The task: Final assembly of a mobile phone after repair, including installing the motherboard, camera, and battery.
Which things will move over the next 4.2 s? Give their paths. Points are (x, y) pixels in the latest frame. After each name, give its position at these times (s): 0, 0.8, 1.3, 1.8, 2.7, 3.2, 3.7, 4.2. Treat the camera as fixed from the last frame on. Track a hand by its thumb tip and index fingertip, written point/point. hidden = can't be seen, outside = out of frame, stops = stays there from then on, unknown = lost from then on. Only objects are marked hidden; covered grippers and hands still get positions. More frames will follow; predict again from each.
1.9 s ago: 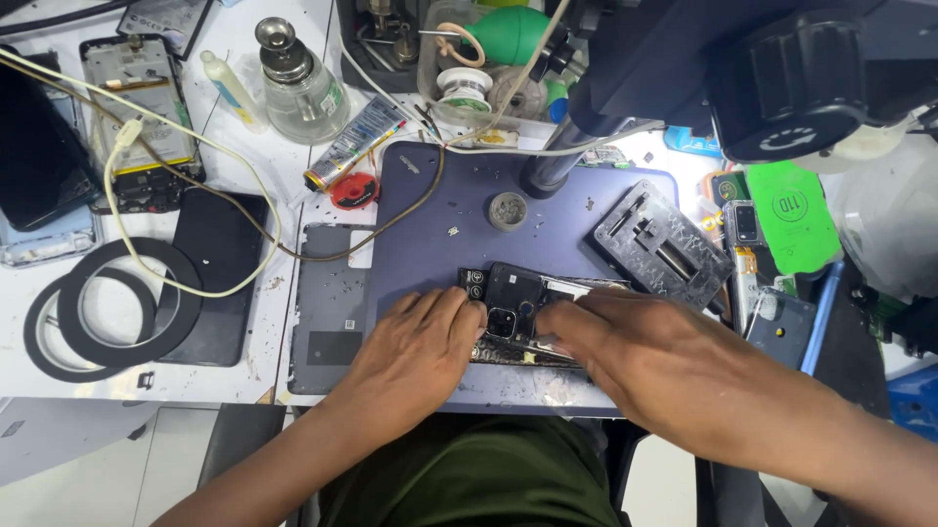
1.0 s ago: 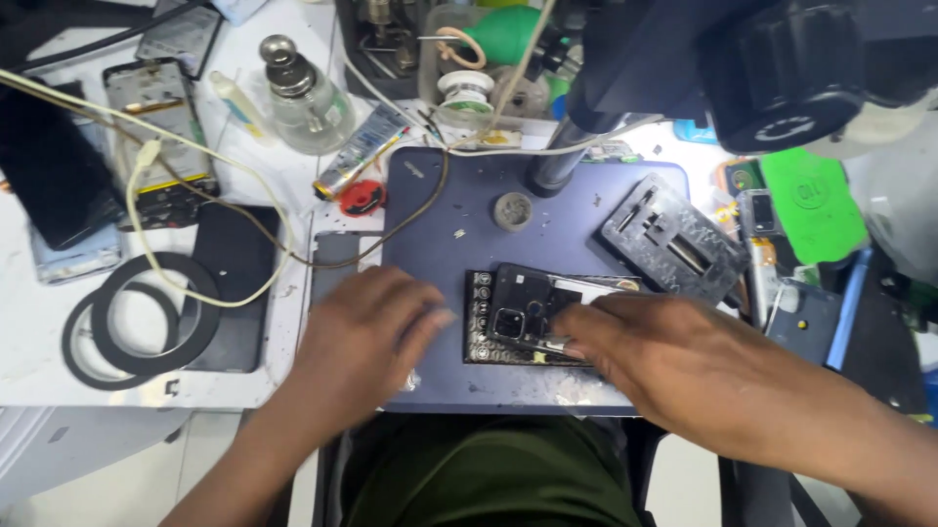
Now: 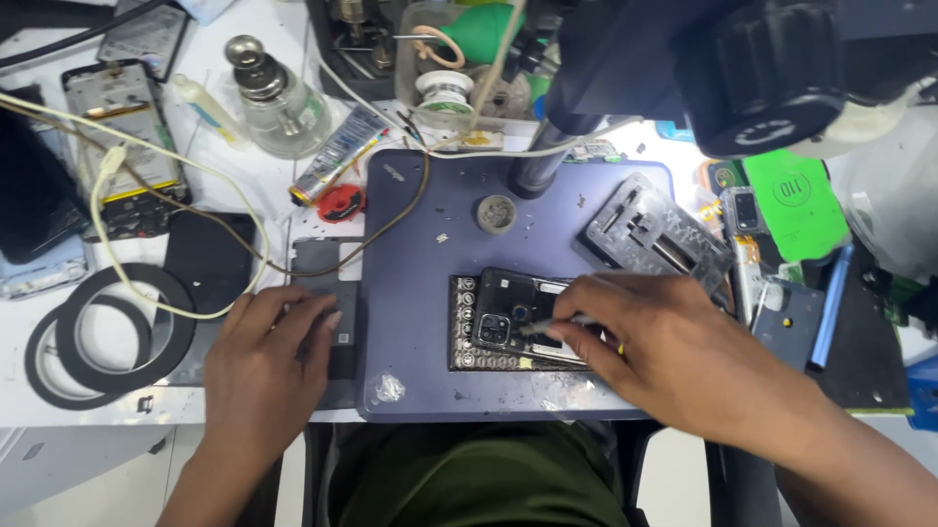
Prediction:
black smartphone with exposed battery: (557, 318) (551, 309) (530, 318) (561, 309) (581, 319) (512, 328) (494, 330) (490, 332)
thin silver precision screwdriver: (564, 322) hidden hidden hidden (747, 303) (675, 312) (602, 299) hidden
left hand: (326, 313)/(329, 298) (487, 353)/(495, 314) (492, 358)/(477, 303) (515, 352)/(507, 344) (558, 385)/(560, 277) (518, 392)/(511, 303) (540, 383)/(545, 315) (538, 384)/(542, 314)
right hand: (556, 336)/(561, 326) (538, 379)/(495, 358) (552, 362)/(499, 360) (576, 349)/(545, 356) (737, 309)/(740, 307) (658, 318)/(666, 311) (608, 307)/(623, 289) (658, 313)/(555, 284)

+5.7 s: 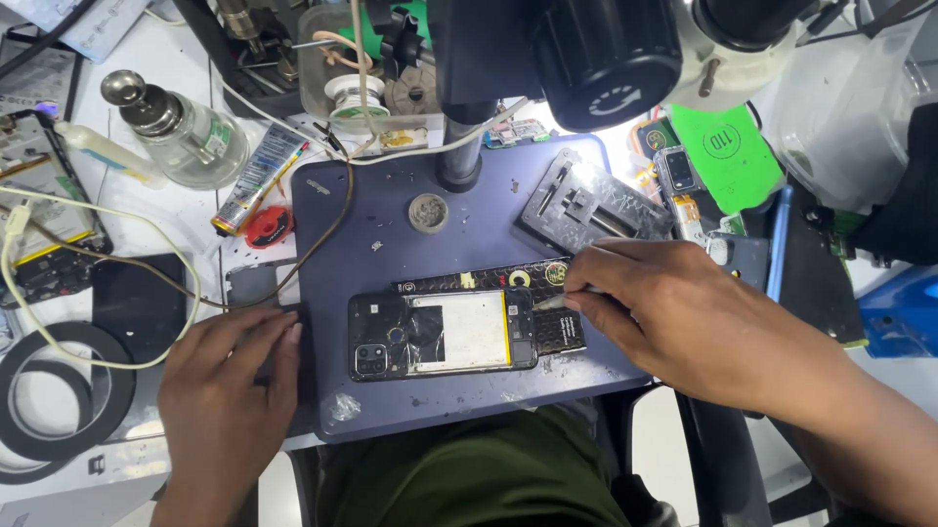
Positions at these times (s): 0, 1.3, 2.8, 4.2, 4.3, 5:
thin silver precision screwdriver: (564, 302) (543, 311) hidden hidden (546, 319) (561, 326)
left hand: (289, 323)/(293, 316) (527, 321)/(524, 312) (488, 377)/(464, 329) (531, 331)/(520, 304) (532, 323)/(525, 316) (273, 335)/(278, 330)
right hand: (573, 304)/(575, 302) (574, 320)/(557, 327) (547, 338)/(583, 325) (578, 331)/(550, 327) (579, 332)/(545, 322) (570, 334)/(600, 330)

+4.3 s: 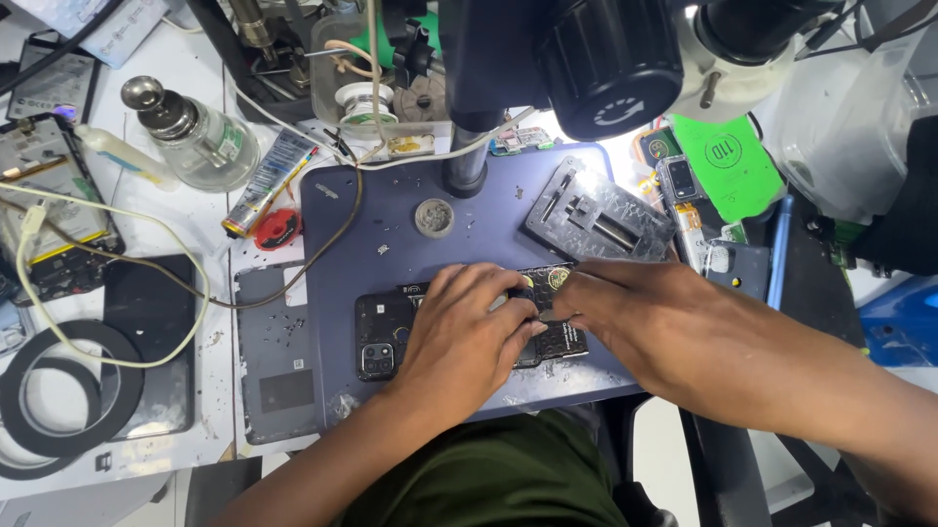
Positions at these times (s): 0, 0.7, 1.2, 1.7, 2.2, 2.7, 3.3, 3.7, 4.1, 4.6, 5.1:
thin silver precision screwdriver: (551, 315) (566, 323) (562, 324) (558, 328) (555, 331) (538, 329) (548, 325) (536, 309) (533, 313) hidden hidden
left hand: (537, 321)/(530, 314) (282, 329)/(287, 324) (484, 379)/(464, 339) (498, 373)/(484, 335) (496, 373)/(479, 337) (493, 365)/(482, 328) (539, 330)/(521, 324) (321, 304)/(315, 304) (285, 318)/(281, 311) (462, 334)/(443, 324) (515, 327)/(502, 308)
right hand: (584, 328)/(551, 318) (575, 331)/(605, 327) (576, 331)/(605, 325) (563, 337)/(607, 325) (560, 346)/(612, 333) (566, 347)/(545, 326) (581, 344)/(560, 333) (554, 320)/(561, 312) (551, 324)/(567, 318) (597, 333)/(537, 347) (545, 334)/(522, 307)

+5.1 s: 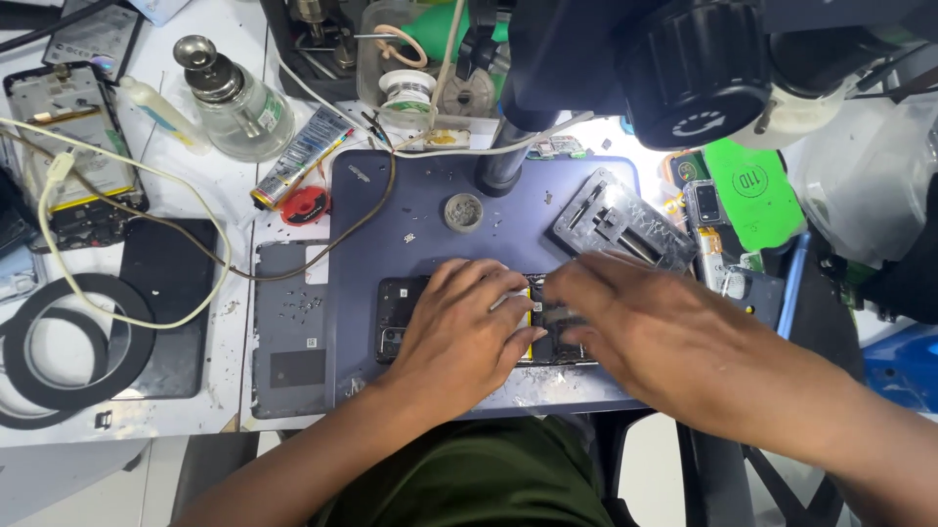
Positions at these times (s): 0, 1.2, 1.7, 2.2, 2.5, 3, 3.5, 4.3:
black smartphone with exposed battery: (463, 322) (457, 318) (458, 325) (456, 322) (450, 327) (459, 392) (443, 279) (459, 296)
left hand: (538, 326)/(526, 306) (347, 264)/(351, 253) (431, 236)/(422, 225) (435, 235)/(422, 226) (430, 231)/(421, 225) (453, 400)/(522, 292) (466, 288)/(402, 219) (495, 307)/(403, 260)
right hand: (573, 334)/(553, 305) (591, 280)/(593, 252) (491, 374)/(496, 274) (493, 372)/(493, 274) (494, 372)/(489, 271) (519, 384)/(521, 342) (532, 341)/(505, 307) (518, 352)/(508, 324)

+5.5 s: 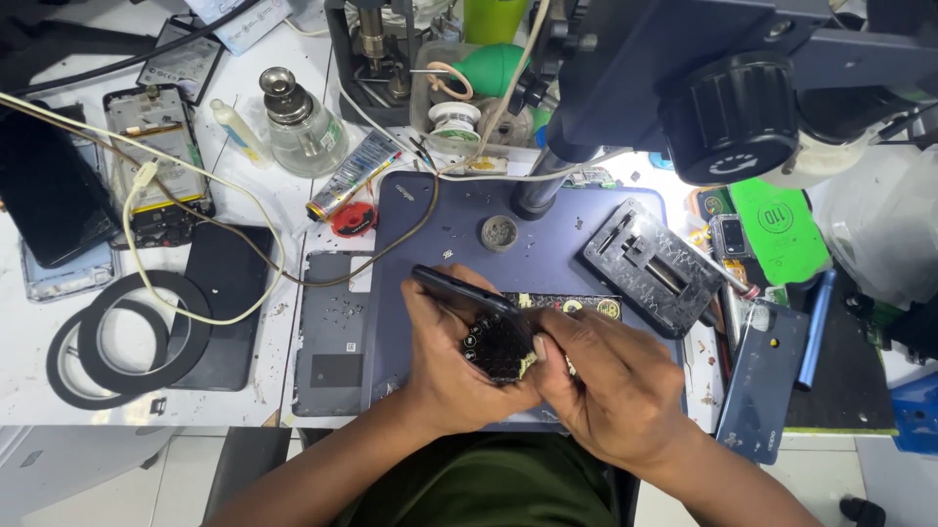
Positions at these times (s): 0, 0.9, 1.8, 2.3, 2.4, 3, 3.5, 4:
black smartphone with exposed battery: (481, 303) (510, 339) (486, 304) (514, 315) (517, 320) (523, 320) (510, 312) (498, 308)
left hand: (553, 355)/(471, 298) (567, 381)/(486, 317) (519, 323)/(460, 280) (527, 322)/(474, 273) (531, 323)/(474, 270) (538, 327)/(478, 278) (518, 315)/(469, 269) (505, 308)/(453, 257)
right hand: (544, 347)/(545, 318) (578, 391)/(574, 347) (566, 343)/(529, 307) (576, 374)/(560, 345) (576, 378)/(560, 347) (575, 378)/(566, 347) (578, 379)/(571, 344) (564, 360)/(556, 340)

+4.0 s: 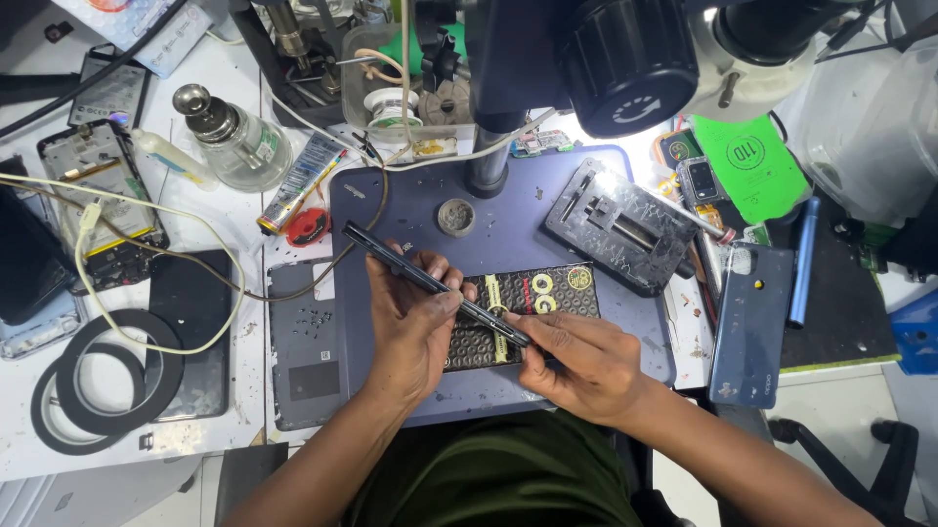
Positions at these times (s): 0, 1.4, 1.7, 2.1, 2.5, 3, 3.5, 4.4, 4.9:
black smartphone with exposed battery: (451, 297) (449, 291) (449, 293) (477, 288) (496, 318) (500, 308) (498, 306) (502, 307) (513, 312)
left hand: (460, 296)/(401, 252) (457, 289)/(401, 257) (456, 294)/(403, 258) (481, 327)/(440, 227) (476, 365)/(443, 284) (480, 347)/(451, 283) (479, 336)/(455, 282) (485, 347)/(453, 283) (335, 280)/(331, 277)
right hand: (525, 340)/(513, 320) (516, 331)/(509, 315) (514, 337)/(504, 317) (585, 351)/(565, 309) (597, 352)/(573, 333) (583, 332)/(573, 309) (585, 322)/(583, 299) (553, 353)/(578, 332) (664, 285)/(663, 281)

